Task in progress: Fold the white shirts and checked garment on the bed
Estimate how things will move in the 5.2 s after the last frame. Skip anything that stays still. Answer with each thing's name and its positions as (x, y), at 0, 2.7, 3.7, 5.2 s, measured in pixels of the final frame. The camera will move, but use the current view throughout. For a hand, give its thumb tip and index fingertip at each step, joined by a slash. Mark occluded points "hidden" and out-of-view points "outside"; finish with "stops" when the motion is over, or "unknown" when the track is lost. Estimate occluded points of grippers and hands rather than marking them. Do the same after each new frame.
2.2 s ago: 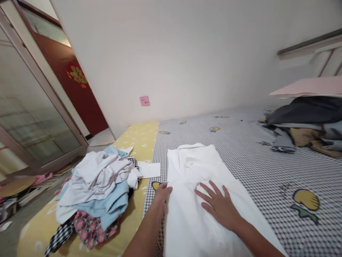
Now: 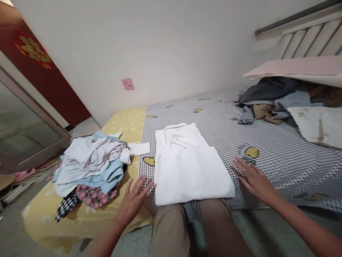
white collared shirt: (190, 166) (178, 163) (177, 166) (177, 162)
left hand: (141, 191)/(151, 182) (149, 143)/(155, 152) (168, 157)/(169, 150) (168, 153)/(166, 147)
right hand: (237, 174)/(229, 161) (196, 133)/(195, 138) (175, 152)/(174, 146) (210, 154)/(208, 156)

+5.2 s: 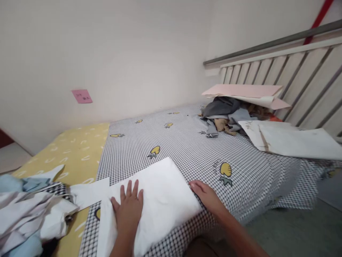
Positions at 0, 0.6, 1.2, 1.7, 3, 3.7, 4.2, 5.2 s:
white collared shirt: (152, 203) (151, 202) (148, 205) (150, 207) (145, 214) stops
left hand: (139, 191)/(136, 181) (139, 192)/(136, 181) (139, 193)/(136, 182) (138, 193)/(136, 182) (105, 236)/(108, 217) (106, 234)/(104, 219) (107, 233)/(104, 218) (83, 250)/(87, 231)
right hand: (191, 184)/(188, 185) (187, 187)/(184, 183) (175, 172)/(171, 162) (172, 182)/(166, 173) (171, 173)/(166, 172) (157, 180)/(156, 185) (206, 200)/(206, 203) (156, 183)/(154, 185)

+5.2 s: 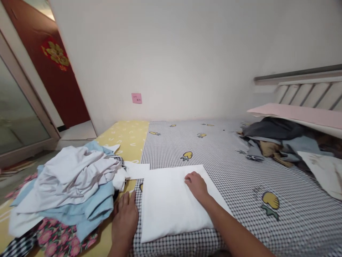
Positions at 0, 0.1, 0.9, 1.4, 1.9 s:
left hand: (131, 205)/(133, 194) (132, 204)/(133, 193) (127, 228)/(136, 218) outside outside
right hand: (188, 181)/(186, 181) (188, 180)/(186, 183) (203, 236)/(201, 238) outside outside

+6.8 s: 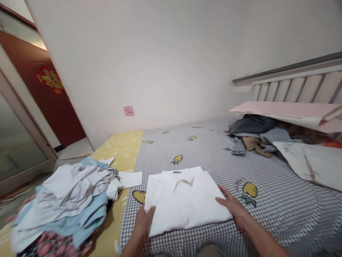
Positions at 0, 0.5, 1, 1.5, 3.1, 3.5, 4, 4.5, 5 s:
white collared shirt: (183, 198) (188, 199) (190, 200) (191, 201) (190, 198) (188, 198) (186, 198) stops
left hand: (155, 205)/(152, 202) (140, 214)/(144, 211) (154, 211)/(150, 208) (155, 211)/(151, 209) (153, 209)/(146, 203) (164, 197)/(165, 186) (163, 199)/(162, 188) stops
right hand: (218, 194)/(219, 186) (226, 193)/(224, 192) (225, 195)/(224, 193) (226, 195)/(225, 194) (225, 195)/(223, 194) (223, 195)/(221, 193) (209, 173)/(211, 178) (212, 174)/(211, 168) (188, 190)/(185, 182)

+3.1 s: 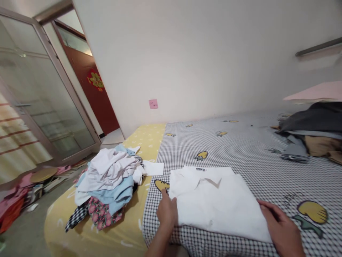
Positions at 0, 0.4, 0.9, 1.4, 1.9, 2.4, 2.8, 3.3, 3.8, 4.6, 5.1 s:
white collared shirt: (213, 198) (210, 198) (208, 197) (207, 198) (206, 198) (208, 196) (205, 196) (206, 194) (205, 194) (204, 195) (207, 196)
left hand: (172, 200)/(165, 192) (183, 191)/(185, 180) (182, 192)/(181, 181) (182, 193)/(182, 182) (183, 194)/(182, 182) (183, 194)/(182, 183) (182, 192)/(181, 182) (182, 192)/(180, 181) (161, 209)/(164, 201) (170, 192)/(166, 197) (175, 187)/(172, 187)
right hand: (261, 205)/(258, 203) (260, 205)/(255, 202) (239, 175)/(241, 181) (244, 177)/(242, 170) (210, 189)/(207, 180) (188, 188)/(186, 179) (198, 195)/(191, 180) (222, 203)/(218, 190) unknown

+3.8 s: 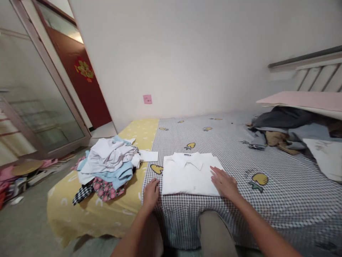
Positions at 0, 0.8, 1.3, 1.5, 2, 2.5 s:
white collared shirt: (191, 173) (190, 175) (193, 176) (192, 175) (205, 163) (245, 161)
left hand: (156, 186)/(159, 181) (164, 173)/(160, 177) (168, 170)/(165, 171) (169, 171)/(167, 170) (186, 154)/(186, 156) (225, 158)/(225, 157)

